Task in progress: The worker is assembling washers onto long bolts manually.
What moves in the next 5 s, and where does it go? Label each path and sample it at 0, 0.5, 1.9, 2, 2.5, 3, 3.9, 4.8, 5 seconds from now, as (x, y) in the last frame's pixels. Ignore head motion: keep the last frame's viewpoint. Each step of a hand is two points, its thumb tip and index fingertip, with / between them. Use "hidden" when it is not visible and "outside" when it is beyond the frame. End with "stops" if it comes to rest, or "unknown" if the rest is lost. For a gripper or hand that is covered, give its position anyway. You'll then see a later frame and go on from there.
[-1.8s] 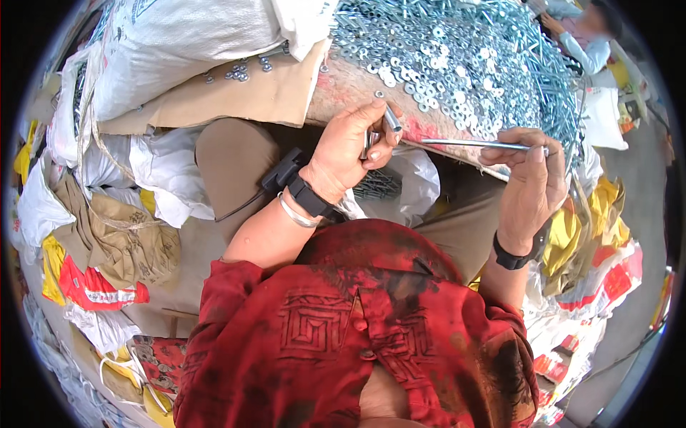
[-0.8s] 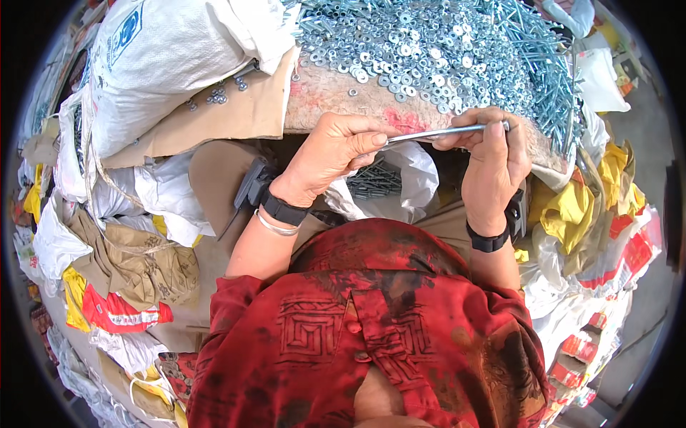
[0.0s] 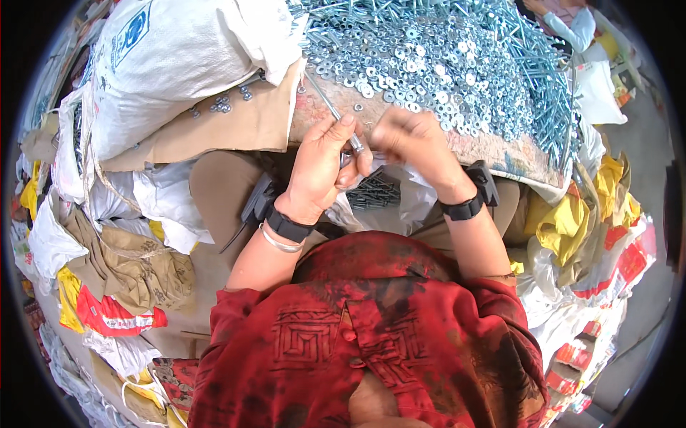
long steel bolt: (330, 107) (300, 95) (377, 124) (383, 124) (384, 110) (400, 130) (401, 130) (388, 110) (385, 108)
short metal sleeve: (353, 140) (331, 128) (371, 167) (376, 168) (383, 156) (388, 163) (389, 163) (380, 148) (378, 147)
left hand: (351, 115)/(362, 132) (331, 104)/(339, 114) (387, 153)/(377, 158) (390, 151)/(379, 157) (397, 142)/(395, 144) (403, 174)/(401, 174) (403, 173)/(400, 175) (396, 157)/(395, 159) (393, 155)/(393, 155)
right hand: (371, 128)/(382, 143) (414, 79)/(420, 83) (498, 208)/(496, 209) (498, 193)/(495, 194) (509, 202)/(505, 206) (492, 125)/(490, 123) (484, 108)/(487, 106) (443, 129)/(445, 122) (446, 128)/(447, 122)

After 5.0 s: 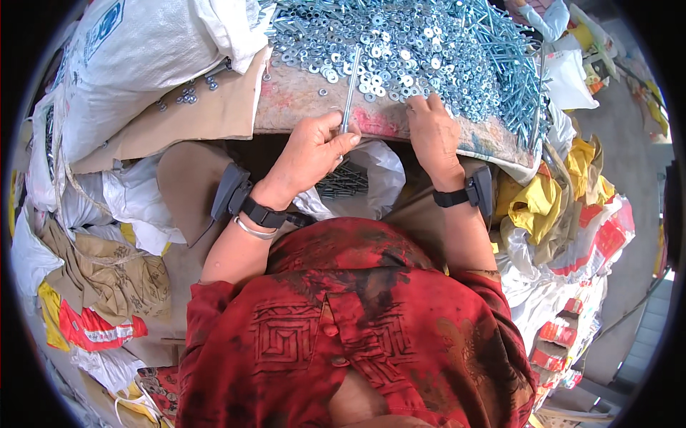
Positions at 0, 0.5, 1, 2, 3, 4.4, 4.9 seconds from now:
long steel bolt: (350, 92) (325, 78) (336, 84) (361, 116) (362, 115) (364, 82) (388, 117)
short metal sleeve: (344, 131) (327, 122) (330, 120) (340, 135) (347, 137) (332, 113) hidden
flat steel washer: hidden hidden hidden (346, 130) (350, 132) (338, 110) hidden
left hand: (359, 138)/(359, 139) (344, 124)/(345, 124) (343, 125)/(341, 126) (340, 143)/(334, 138) (351, 149)/(348, 146) (343, 121)/(329, 124) (356, 141)/(347, 134)
right hand: (412, 112)/(413, 106) (414, 103)/(410, 98) (377, 111)/(385, 103) (396, 89)/(376, 93) (448, 98)/(455, 97) (386, 84)/(349, 85) (374, 107)/(375, 125)

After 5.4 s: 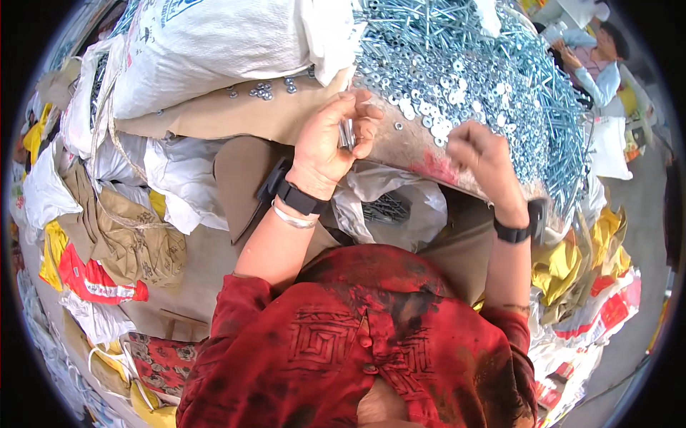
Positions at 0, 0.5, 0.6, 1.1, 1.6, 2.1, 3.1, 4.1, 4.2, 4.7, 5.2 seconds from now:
bunch of metal sleeves: (346, 134) (360, 141) (359, 142) (310, 121) (388, 181) (406, 173) (353, 121) (353, 111) (362, 123) (391, 142) (382, 132)
left hand: (348, 91)/(368, 93) (367, 111)/(381, 117) (368, 111)/(380, 117) (308, 88)/(316, 89) (403, 157)/(412, 162) (421, 154)/(427, 153) (358, 94)/(367, 99) (342, 93)/(363, 89) (351, 97)/(369, 97) (398, 123)/(409, 123) (361, 93)/(360, 87)
right hand: (447, 146)/(448, 144) (391, 65)/(387, 65) (392, 65)/(389, 67) (545, 172)/(538, 173) (490, 235)/(487, 237) (498, 227)/(497, 234) (361, 65)/(361, 56) (367, 124)/(376, 107) (401, 136)/(408, 107) (567, 153)/(570, 151) (439, 43)/(436, 41)

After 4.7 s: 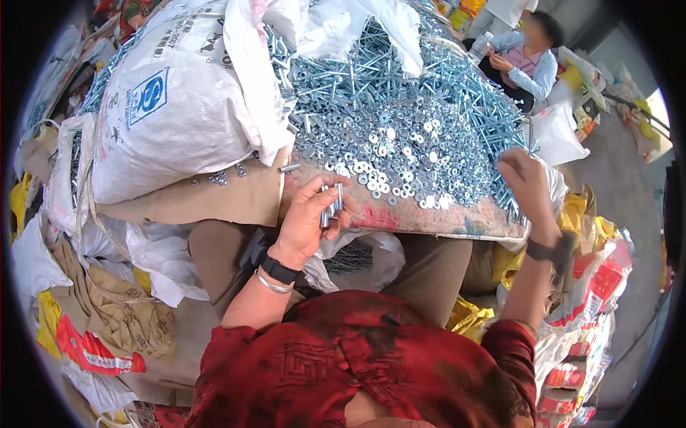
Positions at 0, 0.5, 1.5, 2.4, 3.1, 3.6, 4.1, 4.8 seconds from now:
bunch of metal sleeves: (331, 204) (322, 198) (303, 184) (293, 196) (312, 205) (303, 209) (320, 198) (337, 212)
long steel bolt: hidden hidden hidden (327, 198) (301, 159) (294, 153) (310, 158) (360, 180)
left hand: (333, 188)/(344, 184) (301, 165)/(299, 160) (309, 171)/(314, 171) (290, 168)/(306, 168) (321, 183)/(324, 179) (310, 186)/(311, 187) (327, 176)/(326, 179) (353, 214)/(349, 213)
right hand: (499, 166)/(502, 162) (361, 102)/(359, 101) (389, 83)/(400, 85) (355, 227)/(361, 224) (392, 180)/(389, 179) (344, 188)/(340, 182) (374, 179)/(371, 177) (395, 177)/(395, 183)

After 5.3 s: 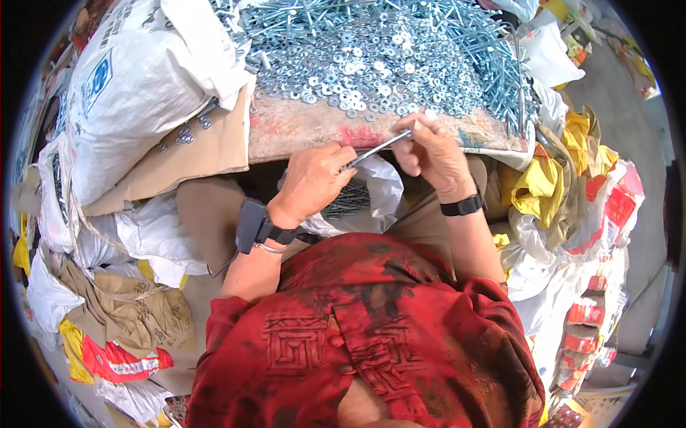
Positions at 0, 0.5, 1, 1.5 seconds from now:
bunch of metal sleeves: (319, 147) (330, 151) (335, 156) (336, 154)
long steel bolt: (377, 149) (356, 114) (362, 119) (361, 118)
flat steel washer: (411, 132) (345, 142) (349, 146) (350, 146)
right hand: (415, 124)/(403, 131) (411, 101)/(422, 100) (424, 107)/(430, 99) (423, 78)/(430, 68)

